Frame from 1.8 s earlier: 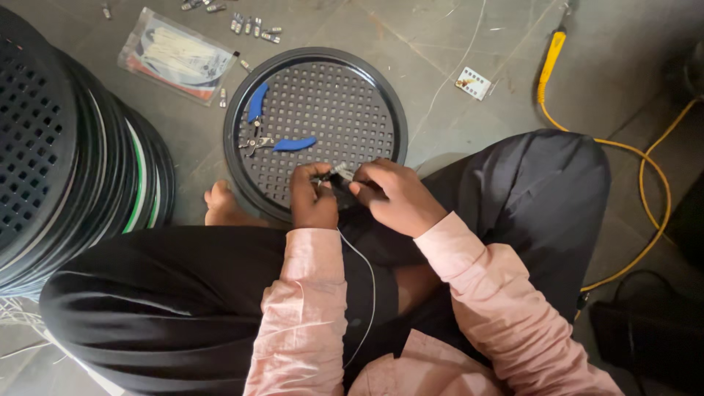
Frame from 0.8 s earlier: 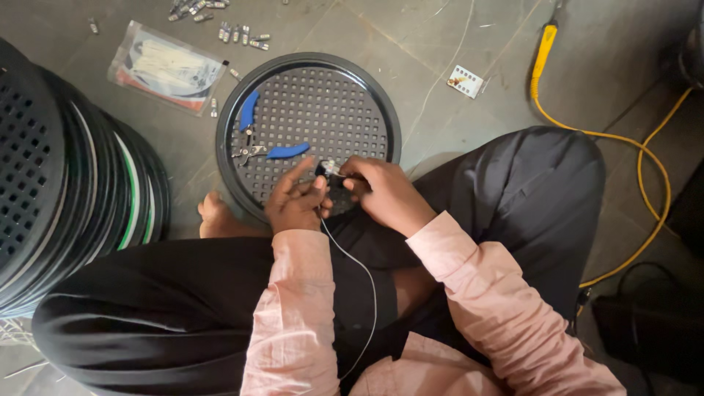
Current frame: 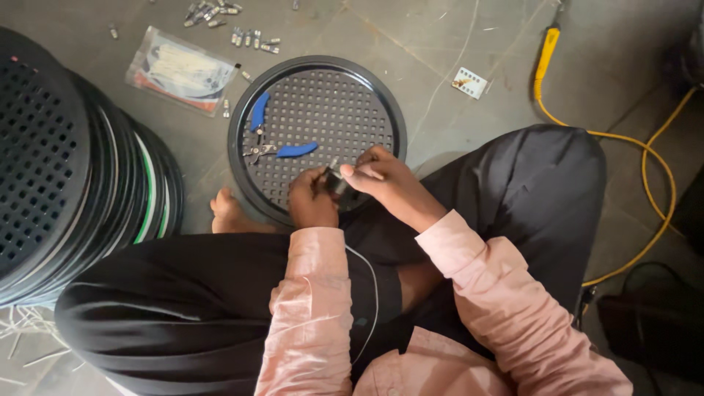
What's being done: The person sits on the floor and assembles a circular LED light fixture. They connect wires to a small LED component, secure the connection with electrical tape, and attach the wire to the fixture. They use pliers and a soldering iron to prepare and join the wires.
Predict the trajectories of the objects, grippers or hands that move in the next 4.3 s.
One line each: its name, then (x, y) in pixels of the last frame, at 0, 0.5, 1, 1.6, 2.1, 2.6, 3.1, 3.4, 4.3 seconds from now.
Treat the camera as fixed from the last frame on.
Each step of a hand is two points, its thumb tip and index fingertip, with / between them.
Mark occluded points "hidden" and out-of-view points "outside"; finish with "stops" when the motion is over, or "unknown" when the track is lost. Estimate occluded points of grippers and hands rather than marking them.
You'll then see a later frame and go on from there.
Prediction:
small LED bulb with white wire: (334, 172) (330, 169) (331, 167) (333, 168) (329, 171) (377, 267) (366, 274) (377, 256) (323, 181)
left hand: (320, 181)/(322, 171) (328, 175)/(327, 165) (326, 173)/(324, 168) (333, 177)/(328, 179) (332, 179)/(327, 177) (331, 136)/(327, 149) (323, 141)/(324, 141) (296, 129)/(309, 151) (312, 156)/(313, 171)
right hand: (347, 174)/(370, 185) (344, 182)/(341, 168) (346, 174)/(343, 161) (345, 181)/(346, 168) (338, 185)/(335, 174) (337, 190)/(332, 174) (342, 214)/(348, 211) (364, 168)/(355, 163) (331, 171)/(334, 172)

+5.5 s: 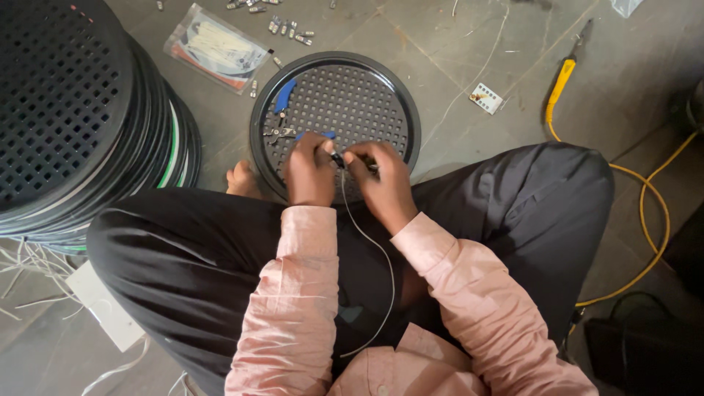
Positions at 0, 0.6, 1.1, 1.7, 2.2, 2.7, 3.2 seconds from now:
small LED bulb with white wire: (340, 164) (333, 163) (331, 154) (335, 157) (341, 145) stops
black electrical tape roll: (357, 185) (376, 155) stops
left hand: (325, 146)/(324, 143) (328, 142)/(333, 144) (327, 140)/(332, 138) (329, 137)/(334, 134) (353, 172)/(339, 162) (328, 185)/(320, 176) (333, 198)/(317, 186)
right hand: (346, 158)/(352, 154) (342, 160)/(331, 169) (337, 164)/(333, 171) (339, 163)/(331, 166) (340, 135)/(343, 128) (337, 126)/(345, 116) (334, 113)/(348, 107)

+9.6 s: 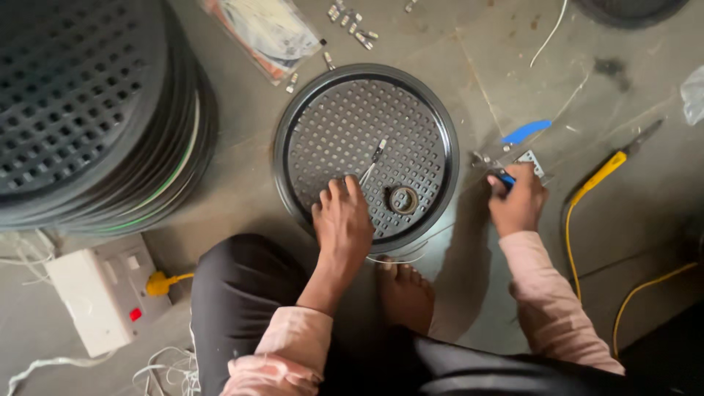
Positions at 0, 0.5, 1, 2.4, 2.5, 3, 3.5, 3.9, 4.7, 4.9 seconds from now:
small LED bulb with white wire: (370, 169) (372, 160) (389, 195) (353, 212) (357, 212) (388, 196) (377, 197) (382, 204) (405, 183) (410, 187)
left hand: (359, 206)/(348, 186) (350, 208)/(338, 186) (344, 214)/(341, 200) (309, 210)/(277, 207) (312, 212)/(277, 201) (329, 213)/(325, 209) (331, 221)/(326, 220) (344, 226)/(338, 230) (342, 230)/(341, 218) (342, 229)/(341, 218)
right hand: (492, 174)/(510, 166) (396, 153)/(383, 146) (383, 136)/(383, 129) (379, 155)/(375, 147) (379, 154)/(376, 148) (379, 153)/(375, 149) (375, 152)/(371, 149) (378, 151)/(375, 147) (376, 152)/(374, 146) (375, 159)/(370, 148)

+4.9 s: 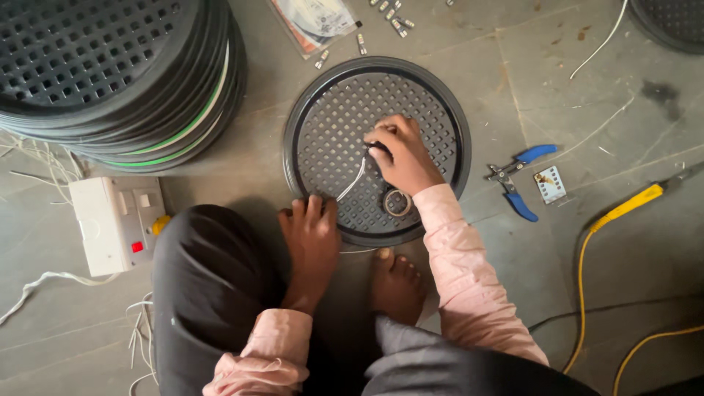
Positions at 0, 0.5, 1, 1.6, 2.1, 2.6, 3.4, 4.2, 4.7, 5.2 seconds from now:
small LED bulb with white wire: (359, 174) (349, 173) (348, 181) (352, 181) (358, 178) (360, 181) (339, 182) (340, 166) stops
clear plastic bag of zip ties: (315, 21) (315, 21) (315, 21) (315, 21) (315, 21) (315, 21) outside (343, 31) (314, 16) outside
left hand: (329, 216)/(330, 205) (325, 206)/(323, 199) (321, 203)/(306, 198) (319, 203)/(318, 199) (323, 200)/(306, 191) (326, 202)/(319, 193) (315, 202)/(305, 183) (322, 12)/(351, 30) outside outside
right hand: (373, 152)/(368, 139) (365, 171)/(363, 170) (370, 176)/(363, 174) (369, 178)/(364, 173) (380, 177)/(376, 175) (387, 182)/(376, 171) outside (349, 53)/(356, 55) (328, 30)/(334, 12) outside

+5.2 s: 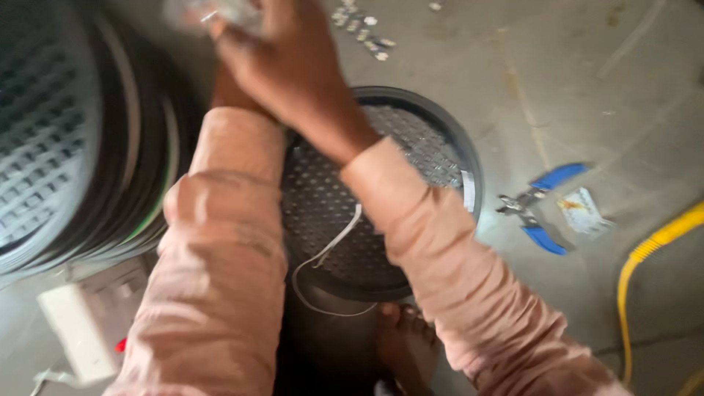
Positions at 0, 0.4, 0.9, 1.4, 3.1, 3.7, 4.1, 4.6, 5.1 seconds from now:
small LED bulb with white wire: (345, 231) (345, 231) (345, 231) (345, 231) (345, 231) (345, 231) (345, 231) (355, 219) (346, 223)
clear plastic bag of zip ties: (215, 13) (260, 55) (213, 110) (199, 97) hidden (126, 84) (126, 84) hidden hidden
round black perforated plate: (374, 192) (374, 192) (374, 192) (374, 192) (374, 192) (374, 192) (374, 192) (368, 187) (360, 192)
single white zip tie: hidden hidden hidden hidden hidden (291, 88) (288, 80) (348, 309) (338, 329)
left hand: outside (169, 17)/(225, 27) (206, 118)/(198, 102) (204, 115)/(191, 134) unknown
right hand: (213, 11)/outside (257, 94)/(246, 50) (258, 142)/(240, 114) (244, 138)/(233, 96) (243, 51)/(242, 52) (270, 49)/(272, 40) (271, 42)/(275, 34) (376, 300)/(374, 293) (365, 335)/(357, 332)

